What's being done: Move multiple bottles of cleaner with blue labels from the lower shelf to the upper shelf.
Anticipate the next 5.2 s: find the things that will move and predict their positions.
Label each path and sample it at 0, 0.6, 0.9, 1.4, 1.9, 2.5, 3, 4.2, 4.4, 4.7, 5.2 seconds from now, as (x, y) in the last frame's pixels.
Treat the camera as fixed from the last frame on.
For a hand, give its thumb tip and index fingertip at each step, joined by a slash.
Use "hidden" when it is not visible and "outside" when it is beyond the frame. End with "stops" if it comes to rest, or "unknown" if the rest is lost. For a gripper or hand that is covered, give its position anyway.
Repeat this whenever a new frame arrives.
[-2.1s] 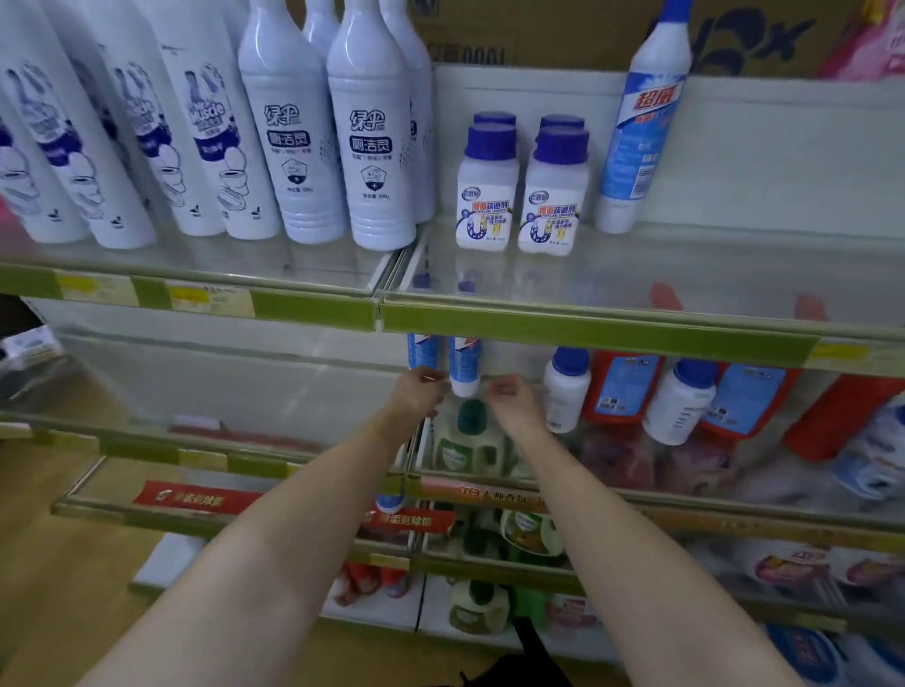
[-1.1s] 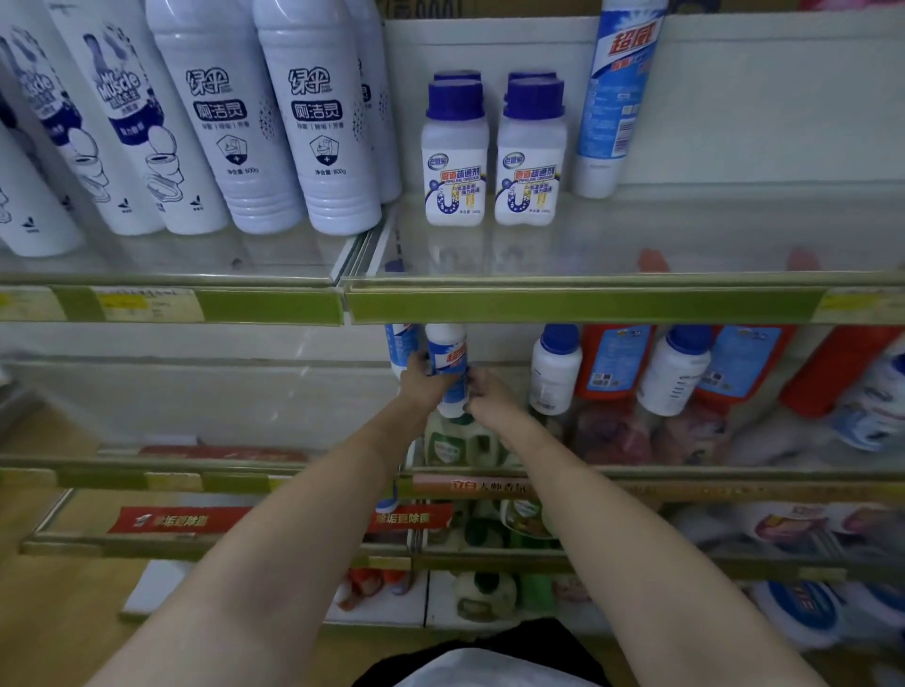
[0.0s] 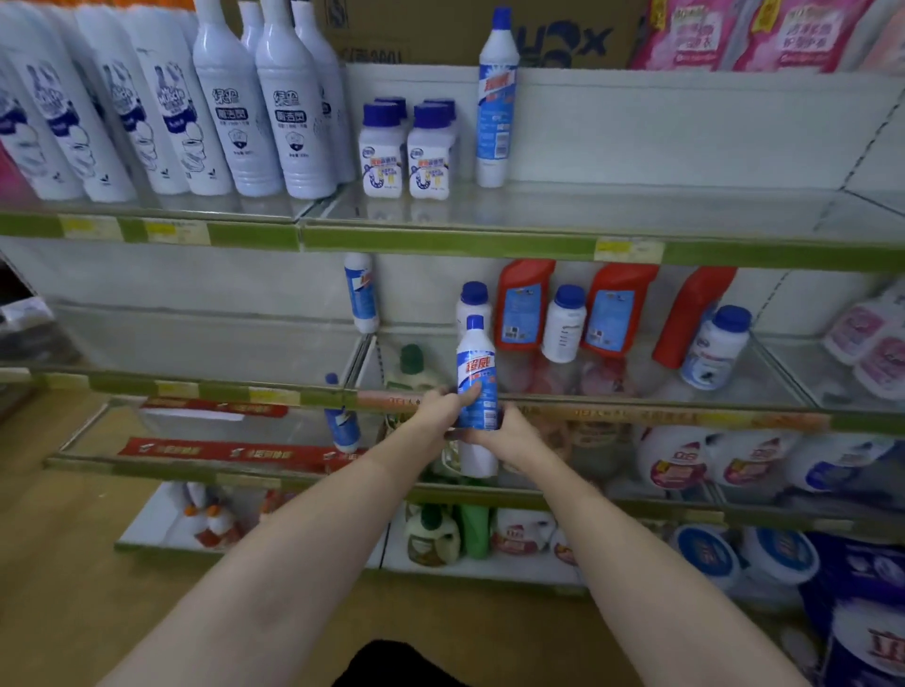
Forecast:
tall blue-label cleaner bottle: (477, 394) (511, 461) (536, 459) (541, 471) (526, 413) (505, 108) (492, 118) stops
tall blue-label cleaner bottle: (495, 102) (495, 102) (495, 102) (495, 102) (495, 102) (495, 102) (495, 102) (495, 102) (495, 102) (505, 101) (522, 89)
left hand: (482, 390)/(467, 395) (522, 417)/(526, 434) (544, 402)/(534, 420) (567, 399)/(541, 399) (558, 339)/(522, 333) (545, 3)/(517, 9) (521, 30)/(499, 45) (482, 2)/(473, 3) (492, 1)/outside (517, 14)/(502, 13) outside
right hand: (451, 437)/(468, 417) (508, 497)/(491, 485) (515, 486)/(504, 470) (530, 503)/(519, 479) (497, 446)/(505, 414) (472, 148)/(510, 117) (464, 141)/(494, 122) (509, 84)/(515, 69) (504, 70)/(516, 57) (505, 72)/(513, 54) (526, 54)/(542, 41)

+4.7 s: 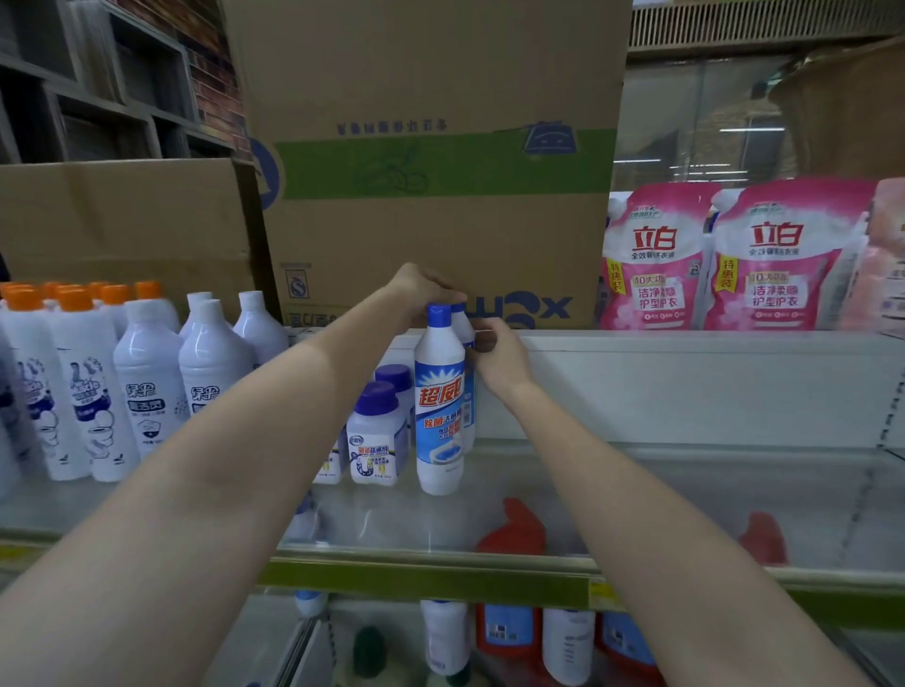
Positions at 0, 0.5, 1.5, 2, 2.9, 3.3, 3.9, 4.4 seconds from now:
tall blue-label cleaner bottle: (467, 371) (480, 365) (488, 489) outside outside outside (484, 410) (441, 424)
left hand: (470, 302)/(456, 296) (491, 284)/(483, 277) (498, 358)/(491, 374) (397, 632)/(362, 631) outside (343, 589)/(355, 575) (488, 303)/(475, 274) (450, 337)/(449, 320)
right hand: (462, 349)/(471, 329) (482, 338)/(499, 321) (448, 465)/(492, 457) outside outside outside (446, 418)/(483, 397) (421, 422)/(446, 409)

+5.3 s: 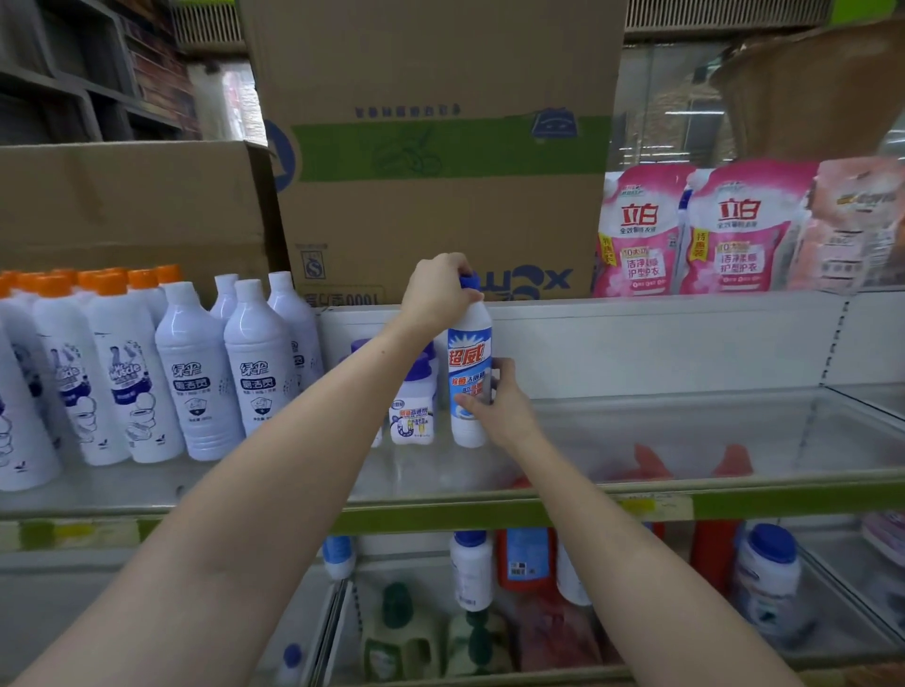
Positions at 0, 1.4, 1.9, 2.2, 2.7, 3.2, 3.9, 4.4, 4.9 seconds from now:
tall blue-label cleaner bottle: (338, 550) (338, 550) (338, 550) (338, 550) (338, 550) (335, 546) (316, 575) (368, 636) (456, 677)
left hand: (477, 289)/(469, 275) (394, 466)/(400, 472) (322, 648)/(325, 651) (294, 646)/(297, 652) (327, 579)/(318, 566) (334, 575)/(322, 555) (346, 596)/(318, 592) (403, 657)/(393, 631) outside/(474, 672)
right hand: (460, 396)/(484, 367) (456, 497)/(459, 495) (393, 651)/(394, 645) (350, 640)/(348, 635) (368, 567)/(364, 563) (346, 583)/(342, 558) (343, 648)/(341, 599) outside/(412, 675) outside

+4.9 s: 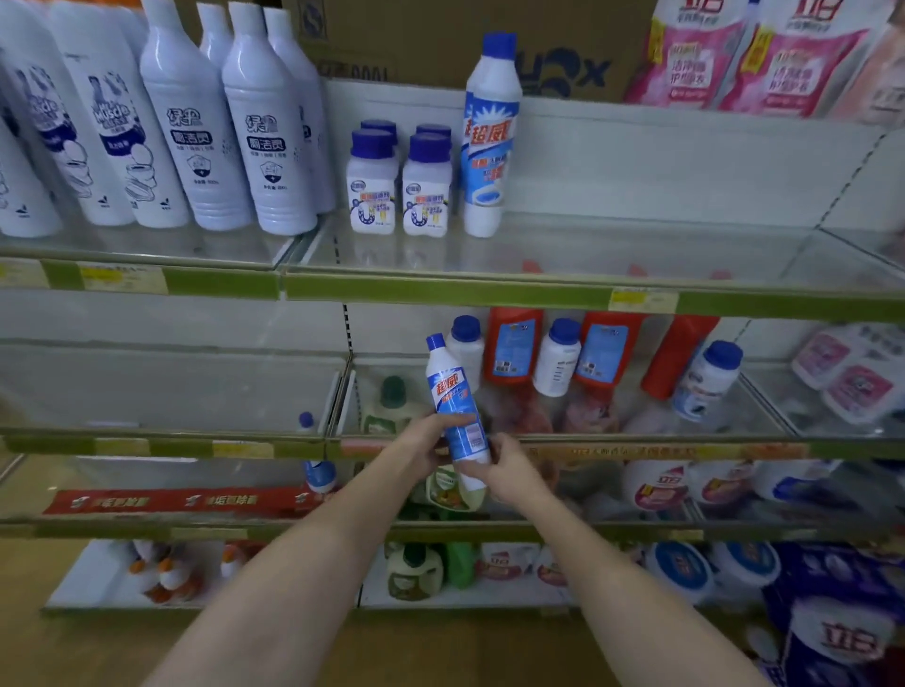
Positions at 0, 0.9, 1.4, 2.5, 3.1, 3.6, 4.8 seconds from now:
tall blue-label cleaner bottle: (457, 411) (511, 499) (499, 506) (496, 420) (527, 178) (502, 156) (492, 151)
left hand: (478, 428)/(466, 419) (518, 503)/(508, 491) (474, 452)/(492, 472) (478, 367)/(491, 395) (537, 109)/(531, 128) (504, 116)/(487, 118) (479, 235)/(471, 237)
right hand: (453, 464)/(473, 442) (494, 580)/(498, 546) (484, 575)/(483, 541) (471, 500)/(474, 455) (476, 260)/(508, 226) (471, 225)/(493, 211) (523, 255)/(536, 247)

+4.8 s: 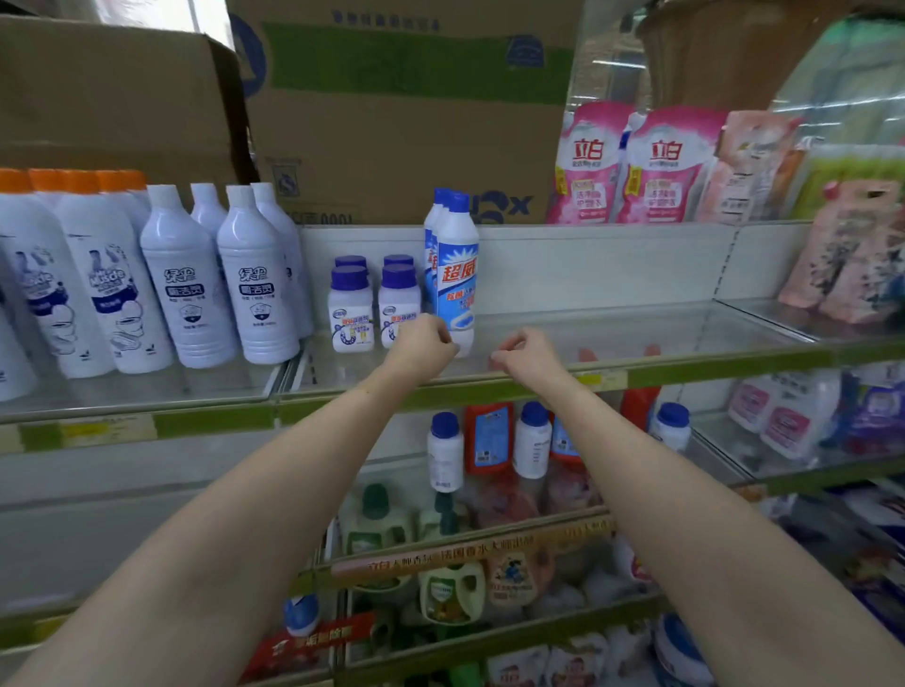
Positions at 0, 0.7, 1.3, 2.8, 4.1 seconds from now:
short white bottle with blue cap: (445, 452) (445, 452) (445, 452) (444, 483) (424, 559)
left hand: (455, 344)/(448, 346) (463, 462)/(453, 468) (440, 471)/(432, 459) (456, 479)/(440, 452) (416, 484)/(398, 502)
right hand: (494, 355)/(505, 349) (517, 462)/(516, 463) (486, 481)/(486, 478) (429, 523)/(437, 492) (399, 583)/(432, 553)

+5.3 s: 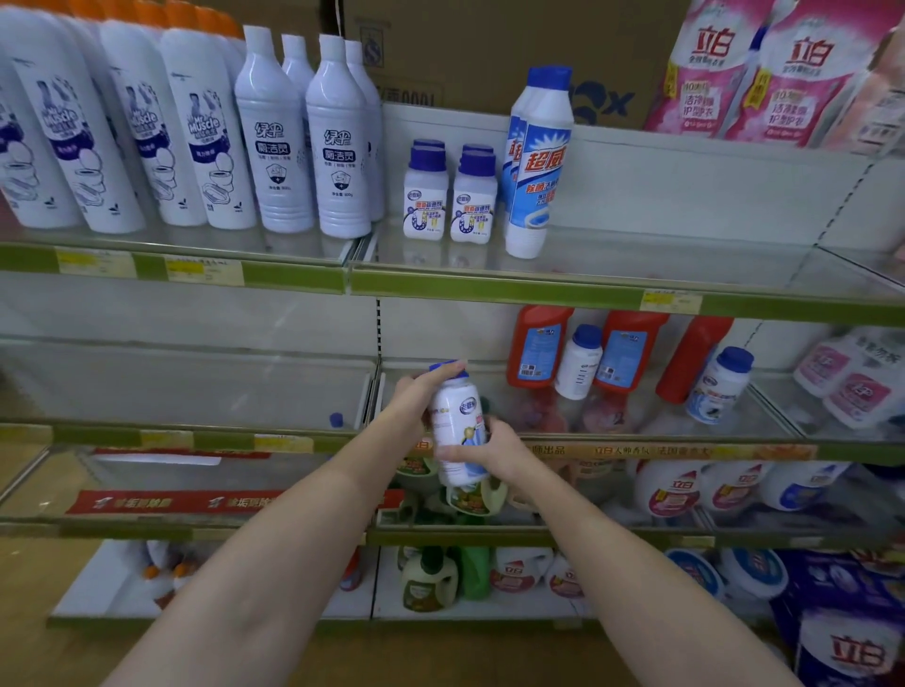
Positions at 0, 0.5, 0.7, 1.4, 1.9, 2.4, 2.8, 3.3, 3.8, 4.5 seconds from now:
short white bottle with blue cap: (458, 425) (463, 402) (487, 373) (616, 202) (597, 204) (575, 188) stops
left hand: (472, 365)/(452, 380) (479, 354)/(462, 354) (511, 336)/(482, 327) (668, 145)/(642, 138) (633, 159)/(614, 141) (589, 144)/(592, 129) (594, 153)/(590, 137) (607, 200)/(601, 201) (541, 370)/(538, 380) (574, 409)/(571, 402)
right hand: (434, 458)/(456, 432) (432, 444)/(462, 411) (451, 409)/(493, 376) (565, 230)/(617, 217) (564, 233)/(595, 222) (549, 223)/(579, 206) (564, 227)/(585, 216) (613, 245)/(612, 244) (592, 392)/(594, 391) (610, 413)/(620, 408)

